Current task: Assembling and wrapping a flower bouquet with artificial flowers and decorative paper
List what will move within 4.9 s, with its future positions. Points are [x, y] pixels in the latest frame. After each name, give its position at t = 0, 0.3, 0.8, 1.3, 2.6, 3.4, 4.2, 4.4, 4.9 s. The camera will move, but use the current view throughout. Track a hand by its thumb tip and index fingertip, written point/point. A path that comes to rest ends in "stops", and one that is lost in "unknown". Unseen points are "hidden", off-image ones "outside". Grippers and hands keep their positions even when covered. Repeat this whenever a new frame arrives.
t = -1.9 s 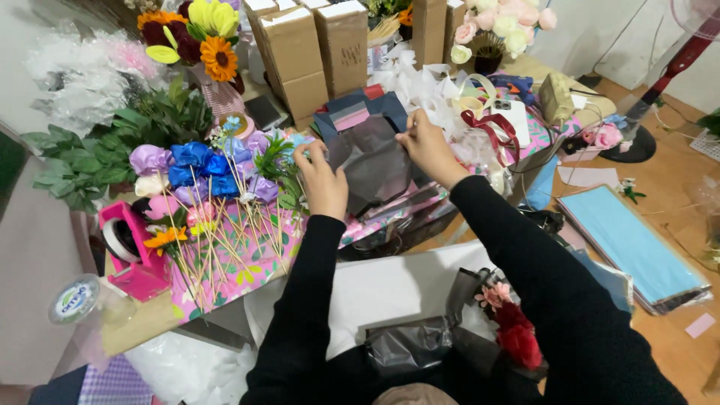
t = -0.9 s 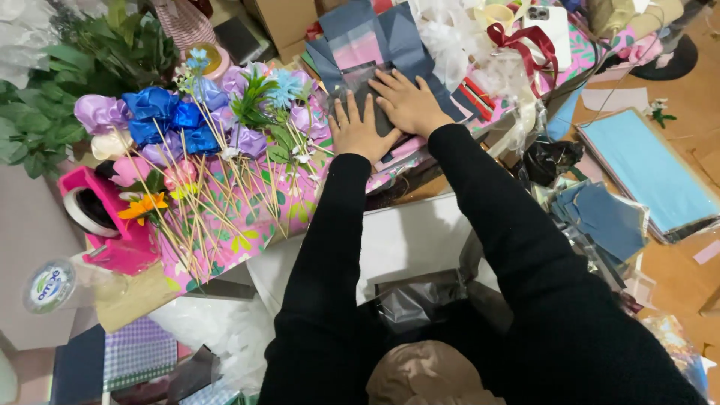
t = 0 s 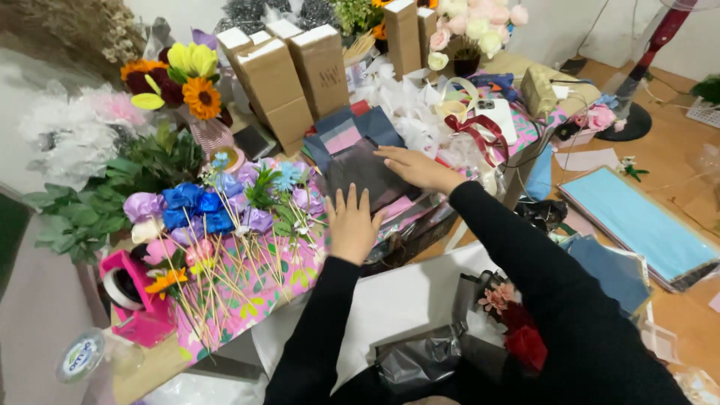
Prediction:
dark translucent wrapping sheet: [366, 177] [347, 183] [347, 183] hidden hidden [342, 168] [365, 171] [365, 170] [359, 168]
flower bouquet in black wrap: [478, 337] [493, 333] [492, 295] [422, 271] [396, 265] [393, 347] [406, 311] stops
red utility knife: [446, 169] [446, 169] [446, 169] [446, 169] [446, 169] [446, 169] [446, 169] [446, 169] [439, 144]
left hand: [383, 216]/[365, 191] [434, 314]/[419, 294] [459, 340]/[436, 308] [411, 357]/[395, 312] [386, 347]/[341, 330] [358, 376]/[348, 322] [381, 192]/[367, 174] stops
right hand: [387, 162]/[375, 155] [468, 237]/[441, 233] outside [447, 376]/[435, 322] [433, 350]/[442, 307] [355, 193]/[335, 183] [428, 158]/[416, 150] [440, 174]/[439, 155] [437, 153]/[449, 148]

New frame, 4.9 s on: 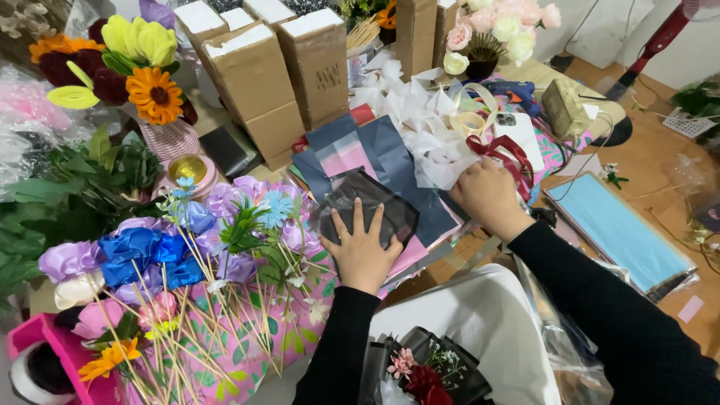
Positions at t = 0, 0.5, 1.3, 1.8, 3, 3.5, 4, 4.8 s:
dark translucent wrapping sheet: [367, 210] [364, 212] [358, 222] [357, 218] [369, 216] [369, 216] [369, 216] [353, 223]
flower bouquet in black wrap: [419, 376] [419, 376] [419, 376] [419, 376] [419, 376] [409, 395] [405, 395] [421, 380]
red utility knife: [464, 183] [463, 156] [397, 209] [420, 215] [420, 215] [420, 215] [420, 215] [386, 201]
white tissue paper piece: hidden hidden [396, 177] hidden [438, 149] hidden hidden hidden
left hand: [392, 242]/[379, 210] [390, 245]/[378, 212] [389, 245]/[380, 211] [390, 248]/[380, 214] [381, 251]/[377, 222] outside/[371, 386] outside [414, 225]/[404, 212]
right hand: [455, 190]/[468, 184] [472, 159]/[462, 169] [411, 227]/[407, 202] [376, 182]/[368, 174] [449, 136]/[451, 130] [442, 171]/[448, 118] [467, 387]/[446, 357] [411, 214]/[410, 198]

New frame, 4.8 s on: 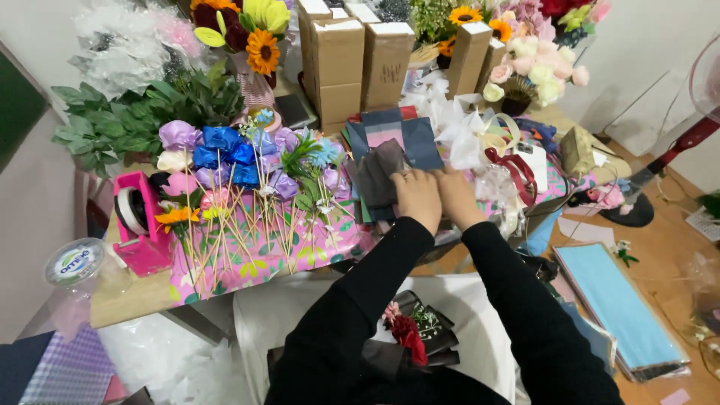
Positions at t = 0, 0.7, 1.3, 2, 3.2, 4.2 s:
dark translucent wrapping sheet: [380, 174] [397, 183] stops
flower bouquet in black wrap: [403, 335] [403, 335] [403, 335] [404, 294] [400, 278] [501, 270]
red utility knife: [410, 171] [391, 159] [397, 157] [414, 159] stops
left hand: [428, 184]/[422, 176] [406, 196]/[386, 176] [389, 231]/[385, 205] [362, 356]/[353, 299] [442, 380]/[456, 380] [409, 351]/[411, 353]
right hand: [427, 186]/[429, 175] [403, 161]/[399, 148] [413, 158]/[406, 134] [514, 385]/[493, 395] [412, 371]/[426, 340] [489, 347]/[463, 321]

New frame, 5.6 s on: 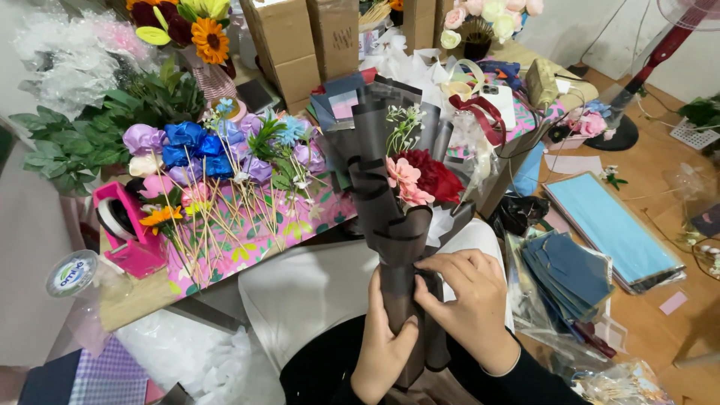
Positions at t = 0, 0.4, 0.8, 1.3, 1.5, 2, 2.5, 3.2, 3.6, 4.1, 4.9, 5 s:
flower bouquet in black wrap: [403, 214] [410, 221] [404, 223] [390, 227] [389, 224] [387, 224] [349, 217] [370, 227] [369, 226] [365, 223] [383, 229] [383, 226]
dark translucent wrapping sheet: [433, 321] [440, 325] [448, 325] [427, 330] [431, 330] [431, 333] [436, 314] [435, 303] [431, 299] [429, 307] [442, 287] [443, 287]
left hand: [411, 317]/[384, 262] [408, 320]/[380, 264] [411, 319]/[382, 263] [406, 321]/[375, 269] [406, 321]/[374, 269] [405, 321]/[370, 270] [382, 323]/[346, 279] [360, 304]/[405, 303] [360, 305]/[394, 309] [354, 305]/[383, 305] [362, 310]/[393, 313] [362, 308]/[393, 314]
right hand: [419, 272]/[419, 266] [417, 267]/[436, 279] [427, 262]/[437, 274] [403, 283]/[407, 276] [411, 270]/[412, 271] [412, 272]/[410, 270] [443, 253]/[440, 257] [442, 240]/[437, 242] [436, 239]/[432, 238] [462, 255]/[417, 254] [436, 246]/[426, 255] [440, 244]/[429, 252]

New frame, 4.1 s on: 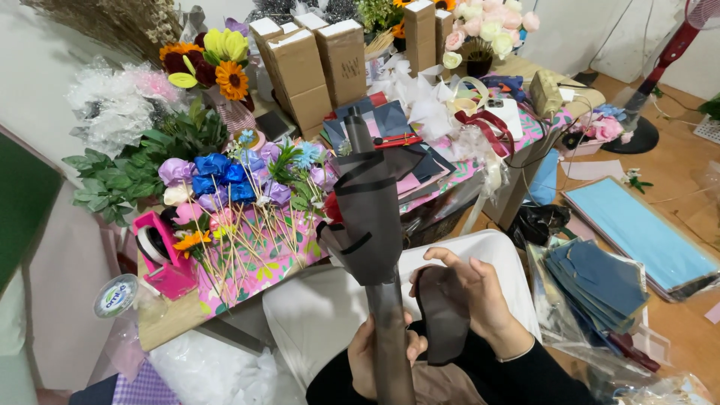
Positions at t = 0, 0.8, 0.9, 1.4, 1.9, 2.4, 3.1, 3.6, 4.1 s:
flower bouquet in black wrap: [371, 231] [389, 235] [389, 233] [399, 236] [426, 264] [426, 280] [410, 257] stops
dark translucent wrapping sheet: [442, 313] [457, 295] [457, 295] [490, 263] [525, 266] [473, 294] [419, 295] [413, 307] [426, 317]
left hand: [370, 315]/[399, 314] [379, 321]/[409, 322] [378, 319]/[410, 323] [379, 327]/[413, 309] [387, 320]/[386, 294] [414, 303]/[408, 275] [395, 288]/[395, 295] [393, 292]/[393, 301] [365, 286]/[367, 299]
right hand: [471, 261]/[427, 262] [448, 255]/[438, 265] [451, 253]/[441, 261] [500, 227]/[490, 234] [544, 231]/[535, 226] [471, 259]/[467, 252] [405, 307]/[415, 279] [426, 286]/[430, 292] [460, 264]/[458, 271]

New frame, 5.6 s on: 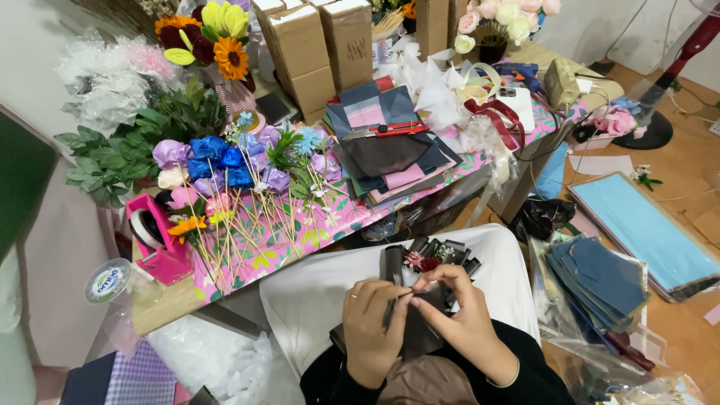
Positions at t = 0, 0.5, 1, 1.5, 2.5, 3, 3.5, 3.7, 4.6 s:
red utility knife: [393, 129] [393, 129] [393, 129] [393, 129] [390, 126] [376, 100] [375, 134] [379, 131] [381, 131]
dark translucent wrapping sheet: [419, 324] [414, 336] [429, 328] [412, 180] [380, 151] [377, 148] [370, 150] [372, 148] [382, 144]
left hand: [406, 293]/[405, 293] [376, 287]/[378, 295] [376, 277]/[376, 282] [376, 168]/[360, 145] [396, 158]/[382, 142] [392, 157]/[380, 142] [394, 156]/[381, 143] [394, 158]/[384, 145] [361, 146]/[361, 131]
right hand: [417, 299]/[430, 280] [427, 296]/[433, 294] [457, 265]/[448, 264] [435, 129]/[445, 126] [396, 132]/[391, 119] [396, 106]/[392, 89] [386, 138]/[387, 127] [388, 135]/[389, 124] [395, 137]/[390, 123]

